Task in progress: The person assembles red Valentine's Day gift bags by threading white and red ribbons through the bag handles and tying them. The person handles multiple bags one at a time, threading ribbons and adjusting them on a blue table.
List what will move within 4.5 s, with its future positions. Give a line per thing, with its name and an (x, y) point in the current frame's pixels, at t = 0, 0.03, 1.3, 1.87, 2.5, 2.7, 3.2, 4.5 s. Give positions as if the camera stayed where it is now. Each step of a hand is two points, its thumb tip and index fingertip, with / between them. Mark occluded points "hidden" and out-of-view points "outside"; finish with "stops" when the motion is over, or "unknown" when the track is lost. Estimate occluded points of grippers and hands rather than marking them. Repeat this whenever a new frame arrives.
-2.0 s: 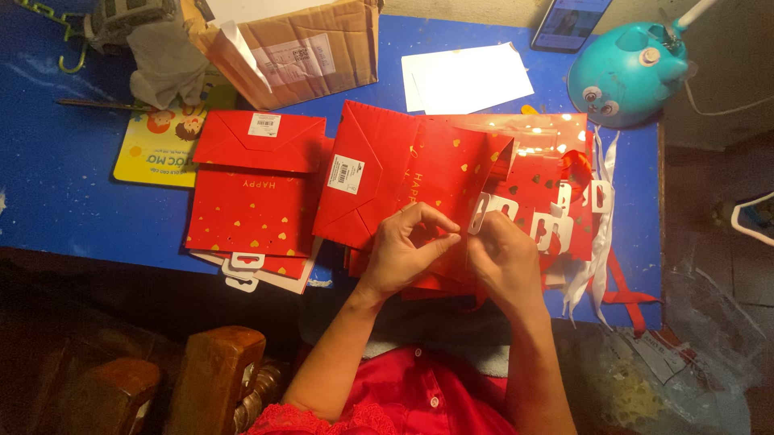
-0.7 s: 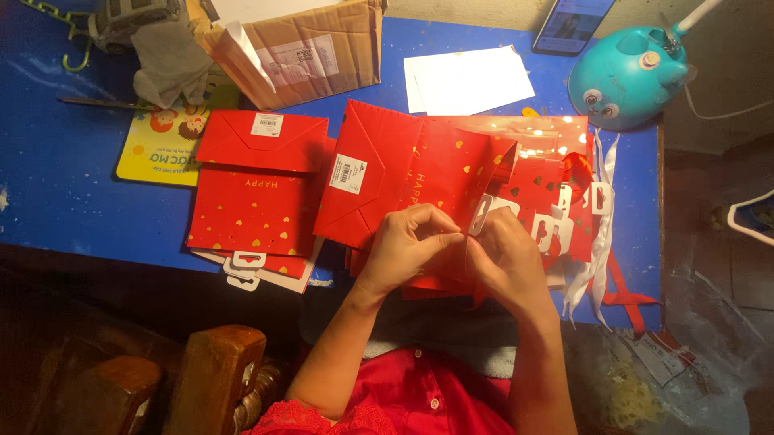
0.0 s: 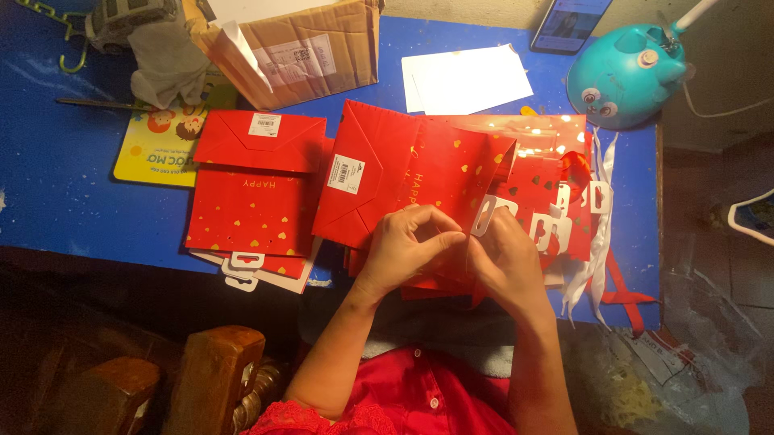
red satin ribbon: (478, 290) (478, 290) (478, 286) (568, 314) (583, 255) (590, 230) stops
left hand: (460, 238)/(455, 231) (461, 238)/(455, 232) (469, 235)/(444, 233) (457, 229)/(437, 231) (466, 234)/(446, 229) (483, 253)/(474, 241) (490, 272)/(488, 256) (417, 247)/(416, 235)
right hand: (471, 240)/(478, 230) (471, 240)/(478, 230) (476, 232)/(480, 228) (636, 252)/(645, 256) (544, 182)/(547, 161) (449, 207)/(446, 184) (418, 187)/(423, 179) (421, 186)/(425, 184)

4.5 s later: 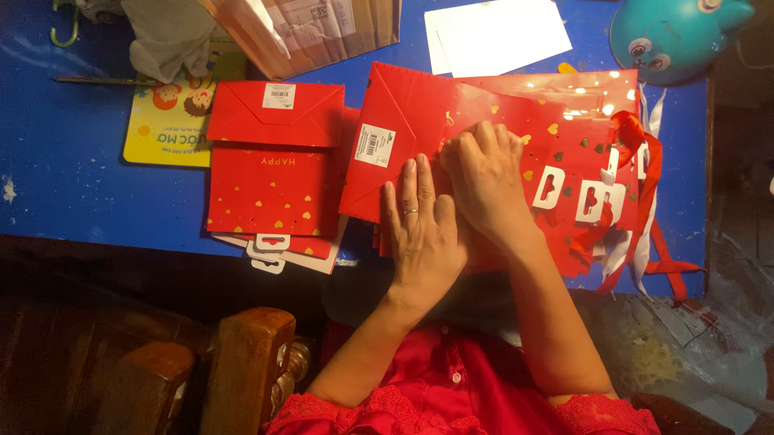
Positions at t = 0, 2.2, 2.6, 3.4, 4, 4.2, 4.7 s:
red gift bag with gold hearts: (445, 157) (446, 169) (448, 170) (436, 151) (454, 128) (411, 109) (403, 126)
left hand: (442, 221)/(441, 209) (480, 229)/(477, 220) (484, 225)/(481, 212) (498, 207)/(492, 170) (415, 159)/(415, 153) (338, 122)/(344, 101) (341, 164)/(339, 149)

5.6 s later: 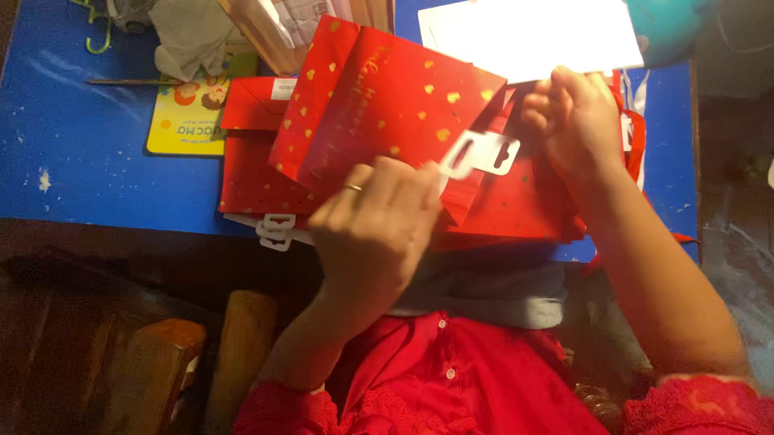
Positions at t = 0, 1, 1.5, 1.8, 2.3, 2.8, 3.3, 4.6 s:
red gift bag with gold hearts: (387, 115) (351, 142) (525, 129) (511, 158) (485, 184) (443, 181) (305, 158) (293, 166)
red gift bag with dark hearts: (508, 193) (508, 193) (508, 193) (508, 193) (508, 193) (508, 193) (508, 193) (488, 153)
white cardboard insert: (544, 39) (463, 42) stops
left hand: (427, 175)/(416, 182) (341, 186)/(271, 171) (452, 165)/(396, 105) (437, 172)/(381, 105) (431, 174)/(412, 119) (401, 162)/(376, 121) (364, 178)/(341, 140) (535, 162)/(519, 163)
right hand: (558, 53)/(558, 55) (458, 126)/(462, 106) (618, 150)/(627, 151) (608, 125)/(613, 95) (570, 154)/(556, 107) (525, 153)/(518, 124) (371, 130)/(367, 91) (542, 161)/(544, 137)

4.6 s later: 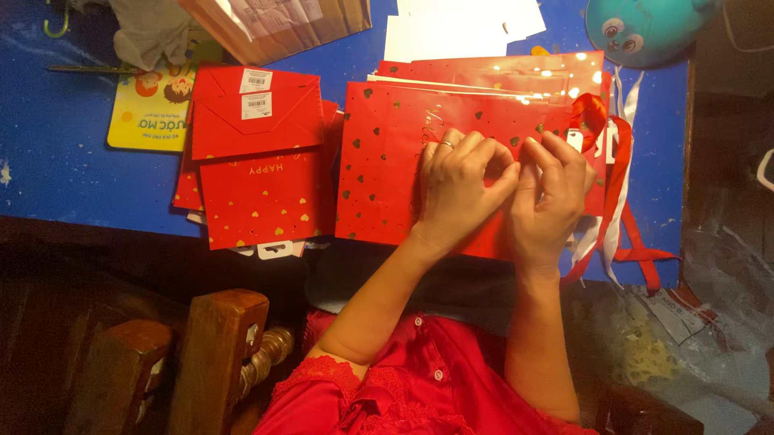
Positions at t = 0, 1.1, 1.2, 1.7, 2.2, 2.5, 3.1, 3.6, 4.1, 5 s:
red gift bag with dark hearts: (453, 169) (434, 170) (436, 171) (433, 173) (435, 172) (436, 172) (431, 174) stops
red satin ribbon: (514, 173) (489, 176) (489, 175) (476, 176) (486, 172) (504, 163) (489, 168) (480, 184) (474, 177) (475, 177)
left hand: (517, 167)/(501, 167) (483, 158)/(480, 156) (481, 159)/(479, 159) (466, 172)/(464, 151) (507, 175)/(504, 145) (503, 182)/(497, 153) (478, 174)/(480, 154) (485, 168)/(479, 161) (474, 172)/(467, 171) (481, 169)/(478, 168)
right hand: (525, 166)/(529, 141) (510, 171)/(499, 159) (506, 170)/(502, 161) (513, 159)/(520, 155) (519, 165)/(517, 157) (568, 152)/(565, 146) (512, 158)/(514, 143) (488, 171)/(489, 152) (485, 175)/(483, 158) (494, 169)/(492, 152)

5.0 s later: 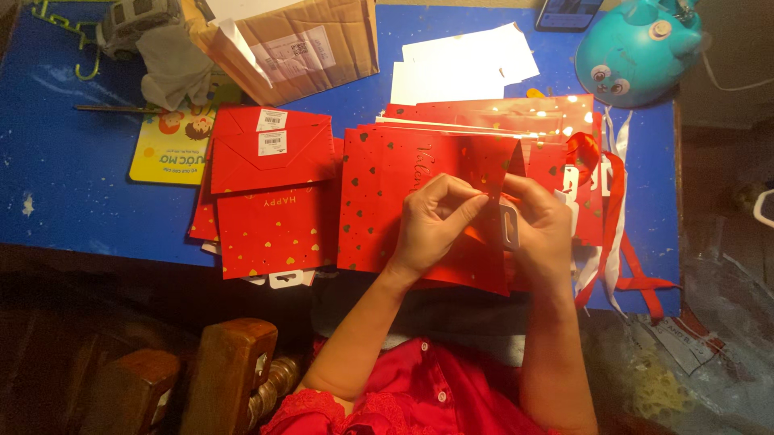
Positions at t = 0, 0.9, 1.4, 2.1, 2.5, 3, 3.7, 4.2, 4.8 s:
red satin ribbon: (478, 208) (476, 220) (474, 206) (469, 214) (472, 213) (471, 193) (466, 191) (452, 199) (446, 206)
left hand: (483, 200)/(481, 199) (478, 193)/(475, 199) (493, 200)/(486, 183) (477, 184)/(474, 181) (485, 189)/(485, 186) (486, 192)/(480, 172) (489, 198)/(479, 176) (472, 191)/(471, 189) (491, 194)/(486, 184)
right hand: (496, 200)/(493, 184) (504, 183)/(500, 184) (505, 189)/(506, 185) (504, 190)/(507, 186) (499, 195)/(504, 189) (498, 199)/(502, 190) (496, 201)/(500, 193) (494, 206)/(499, 198) (501, 201)/(505, 193)

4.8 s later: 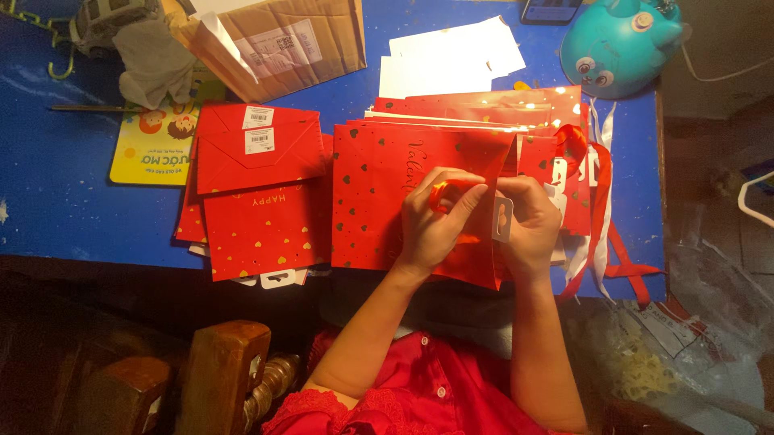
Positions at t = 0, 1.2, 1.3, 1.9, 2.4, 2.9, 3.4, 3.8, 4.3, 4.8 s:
red satin ribbon: (438, 201) (421, 204) (420, 204) (390, 206) (382, 201) (382, 201) (382, 201) (386, 189) (383, 207) (382, 208)
left hand: (482, 187)/(477, 178) (467, 181)/(470, 180) (467, 180)/(470, 180) (401, 168)/(406, 171) (496, 262)/(481, 231) (495, 251)/(477, 217) (493, 239)/(484, 218) (487, 235)/(484, 228) stops
right hand: (492, 194)/(495, 186) (492, 192)/(495, 185) (490, 193)/(496, 184) (510, 197)/(508, 187) (512, 179)/(508, 168) (504, 248)/(501, 222) (507, 233)/(511, 223) (513, 232)/(517, 225) (514, 236)/(510, 215) (514, 227)/(513, 209)

